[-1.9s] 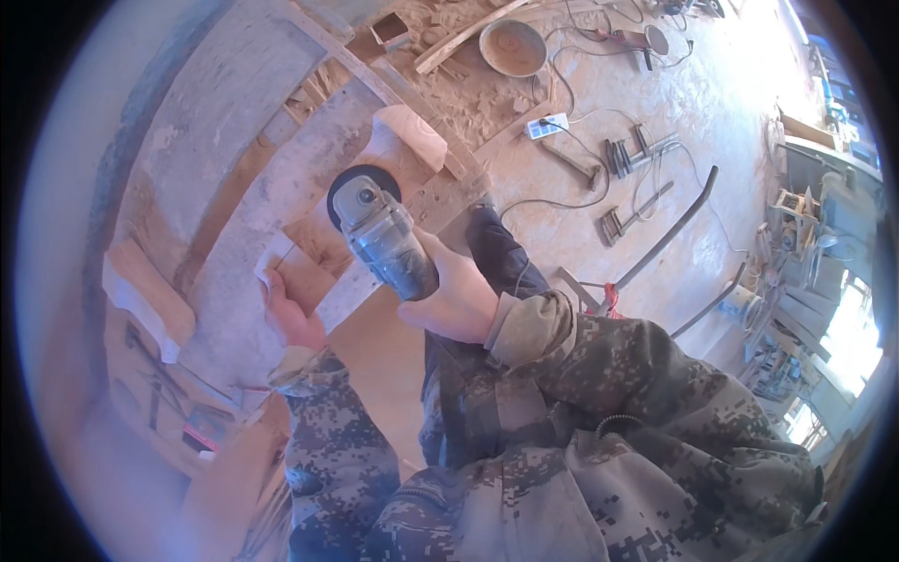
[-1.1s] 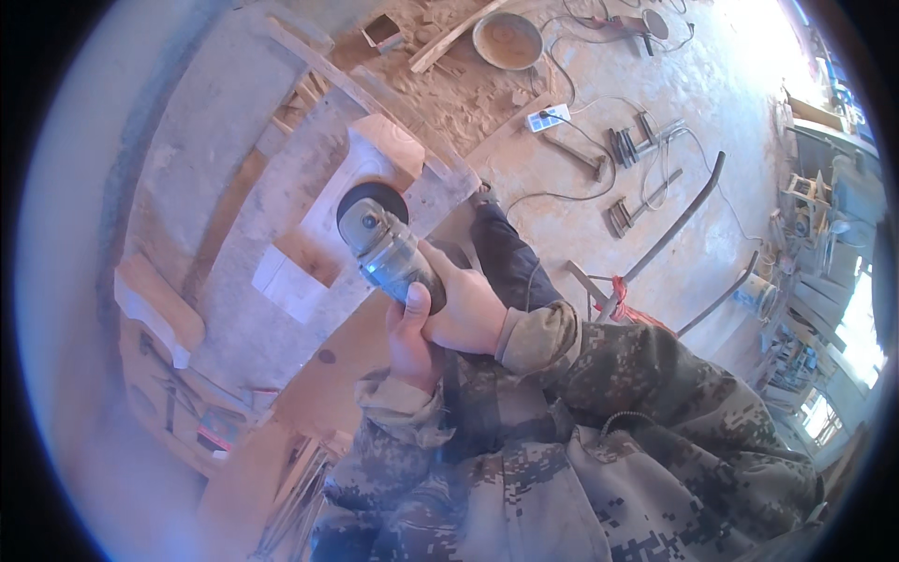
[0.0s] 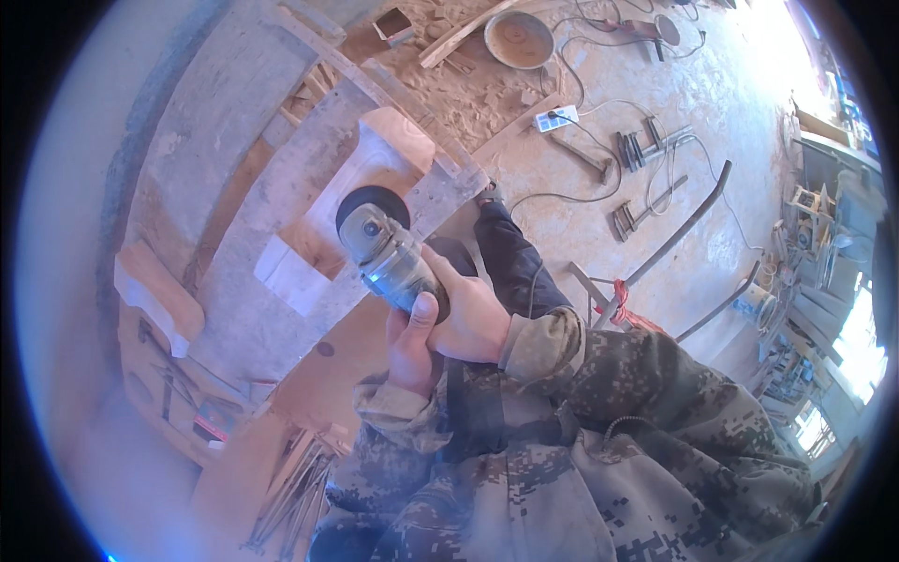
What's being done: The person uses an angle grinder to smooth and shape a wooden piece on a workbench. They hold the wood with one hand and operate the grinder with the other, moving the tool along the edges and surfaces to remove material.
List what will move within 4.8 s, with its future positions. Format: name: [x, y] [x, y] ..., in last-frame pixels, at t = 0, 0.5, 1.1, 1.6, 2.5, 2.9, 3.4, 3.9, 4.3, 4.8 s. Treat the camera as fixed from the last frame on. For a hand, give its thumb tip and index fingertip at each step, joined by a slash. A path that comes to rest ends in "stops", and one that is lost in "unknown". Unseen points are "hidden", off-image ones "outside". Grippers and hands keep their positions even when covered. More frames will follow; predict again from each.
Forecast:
grey angle grinder with black disc: [395, 268] [397, 256] [396, 238] [408, 253] [418, 262] [412, 258] [376, 276] [585, 187] [643, 237] [637, 229]
carved wooden block with notch: [343, 211] [343, 211] [343, 211] [343, 211] [343, 211] [343, 211] [343, 211] [357, 203] [362, 202] [380, 220]
left hand: [421, 297]/[425, 268] [425, 283]/[430, 252] [418, 269]/[429, 244] [433, 285]/[439, 254] [442, 291]/[449, 261] [438, 289]/[445, 258] [407, 295]/[414, 271] [280, 283]/[309, 282] [269, 232]/[291, 233] [298, 273]/[283, 254]
right hand: [425, 325]/[427, 243] [426, 314]/[432, 234] [422, 298]/[433, 215] [430, 311]/[439, 231] [436, 315]/[444, 236] [431, 311]/[438, 234] [405, 330]/[400, 252] [572, 235]/[568, 199] [635, 262]/[628, 241] [627, 255]/[621, 235]

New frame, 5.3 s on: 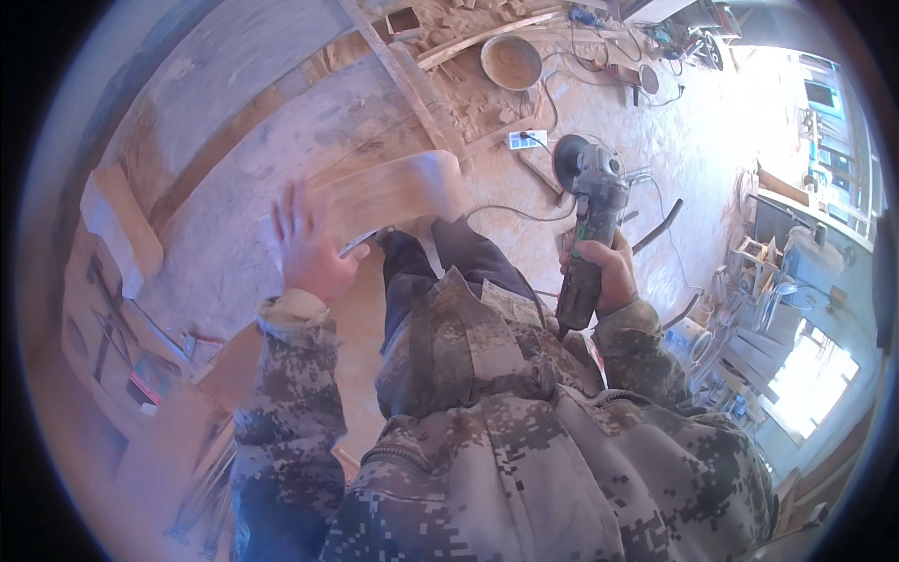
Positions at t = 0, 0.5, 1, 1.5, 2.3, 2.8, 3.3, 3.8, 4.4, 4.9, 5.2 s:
grey angle grinder with black disc: [596, 225] [540, 210] [472, 192] [525, 188] [556, 215] [569, 213] [526, 182] [485, 185] [486, 130] [492, 198] [499, 168]
carved wooden block with notch: [368, 201] [339, 178] [330, 190] [345, 202] [362, 235] [351, 191] [345, 157] [335, 163] stops
left hand: [348, 242]/[326, 192] [317, 216]/[298, 157] [234, 192]/[247, 200] [257, 247]/[245, 232] [300, 272]/[261, 264] [342, 234]/[310, 179] [318, 167]/[288, 140] [302, 161]/[282, 148] stops
right hand: [584, 243]/[575, 232] [528, 258]/[524, 220] [469, 236]/[460, 199] [526, 203]/[513, 188] [554, 223]/[539, 221] [567, 222]/[546, 216] [520, 209]/[509, 194] [488, 226]/[476, 196] [489, 169]/[480, 148] [498, 239]/[490, 203] [498, 206]/[489, 181]

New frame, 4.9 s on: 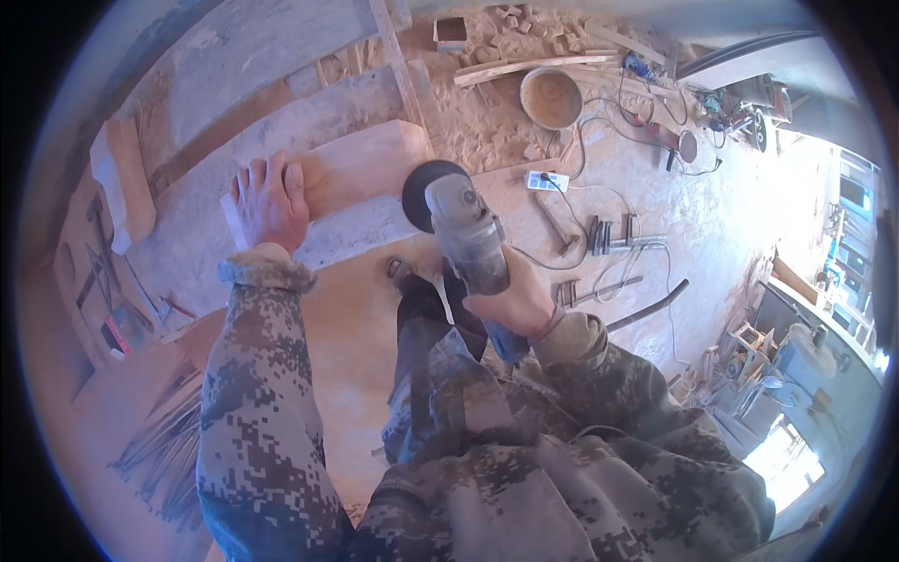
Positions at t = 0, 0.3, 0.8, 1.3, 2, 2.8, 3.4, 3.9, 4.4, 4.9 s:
grey angle grinder with black disc: [475, 254] [490, 224] [471, 248] [476, 245] [472, 243] [470, 211] [491, 224] [489, 228] [481, 239] [477, 241]
right hand: [468, 301]/[473, 257] [475, 267]/[477, 234] [470, 292]/[474, 248] [469, 293]/[468, 252] [468, 290]/[465, 250] [454, 256]/[453, 226] [481, 265]/[467, 241] [483, 270]/[466, 252] [471, 285]/[462, 261] [471, 291]/[462, 258]

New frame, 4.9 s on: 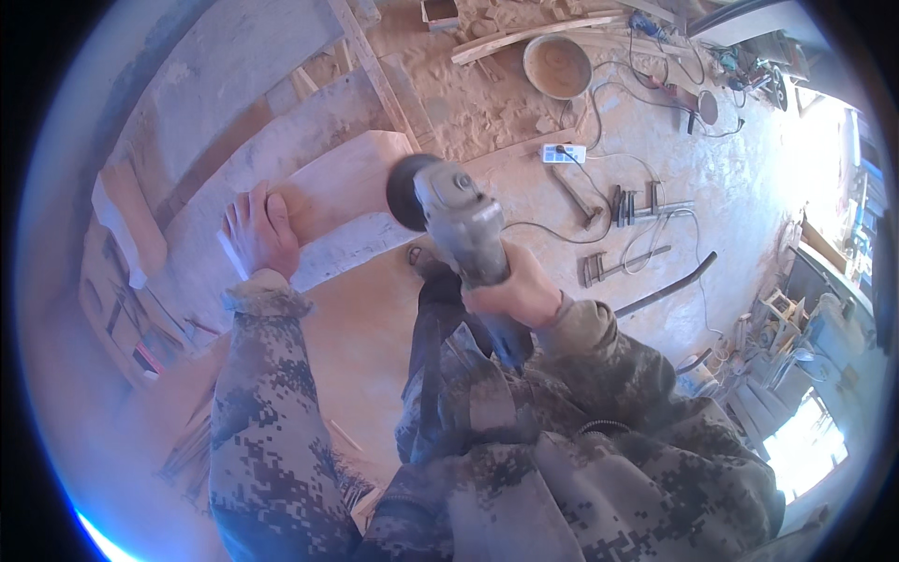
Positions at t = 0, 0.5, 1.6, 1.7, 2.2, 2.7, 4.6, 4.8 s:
grey angle grinder with black disc: [475, 246] [452, 210] [509, 277] [504, 251] [514, 264] [504, 245] [484, 198] [485, 198]
left hand: [276, 199]/[266, 181] [276, 198]/[266, 182] [290, 185]/[280, 173] [290, 183]/[280, 172] [286, 183]/[276, 167] [285, 187]/[274, 173] stops
right hand: [471, 300]/[462, 263] [449, 270]/[451, 234] [495, 327]/[498, 286] [492, 305]/[496, 266] [501, 316]/[501, 271] [490, 298]/[492, 254] [471, 259]/[472, 222] [468, 258]/[470, 221]

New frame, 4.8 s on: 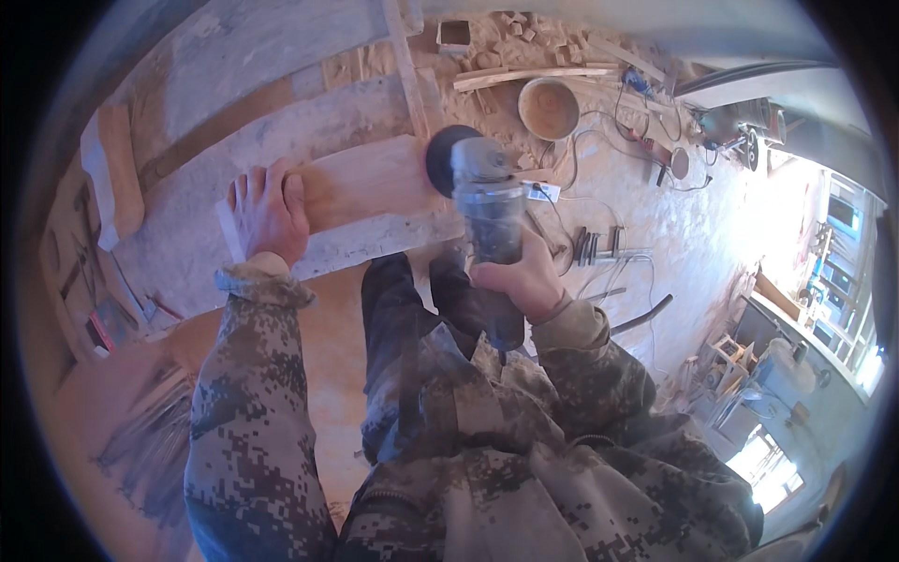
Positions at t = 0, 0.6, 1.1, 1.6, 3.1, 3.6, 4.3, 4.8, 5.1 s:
grey angle grinder with black disc: [493, 219] [470, 214] [478, 205] [486, 237] [476, 270] [487, 268] [474, 267] [481, 269] [478, 216]
left hand: [294, 180]/[285, 162] [292, 179]/[284, 162] [289, 180]/[282, 162] [284, 180]/[276, 160] [275, 180]/[268, 160] stops
right hand: [472, 272]/[474, 239] [455, 267]/[455, 235] [471, 252]/[460, 240] [479, 276]/[466, 260] [472, 315]/[464, 289] [474, 312]/[464, 283] [466, 315]/[456, 282] [472, 314]/[461, 287] [463, 258]/[458, 242]

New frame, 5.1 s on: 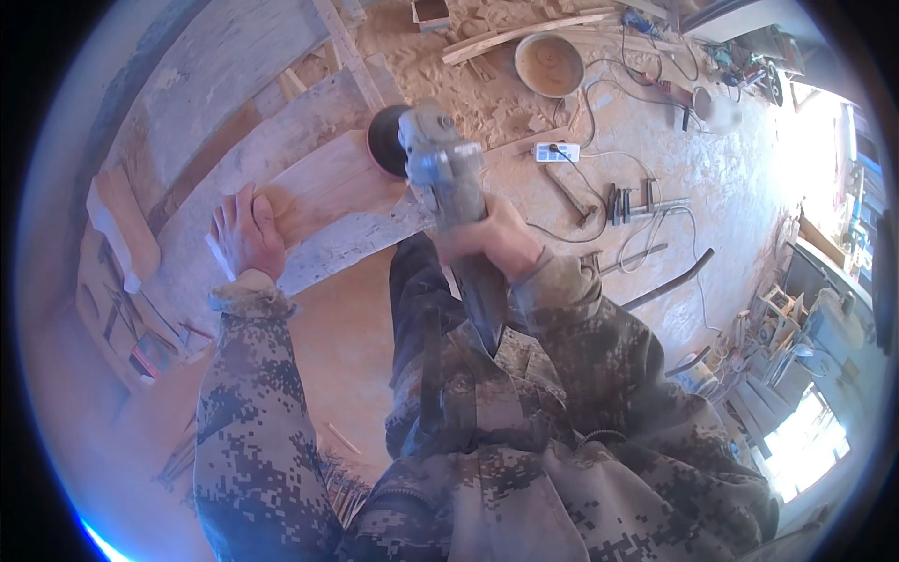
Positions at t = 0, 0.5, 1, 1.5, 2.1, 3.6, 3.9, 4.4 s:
grey angle grinder with black disc: [457, 194] [465, 230] [468, 238] [443, 161] [498, 253] [485, 260] [443, 166] [470, 206]
right hand: [445, 243]/[441, 225] [461, 285]/[456, 259] [463, 291]/[458, 256] [441, 222]/[443, 198] [494, 309]/[486, 265] [483, 318]/[480, 270] [448, 230]/[454, 197] [469, 260]/[468, 226]

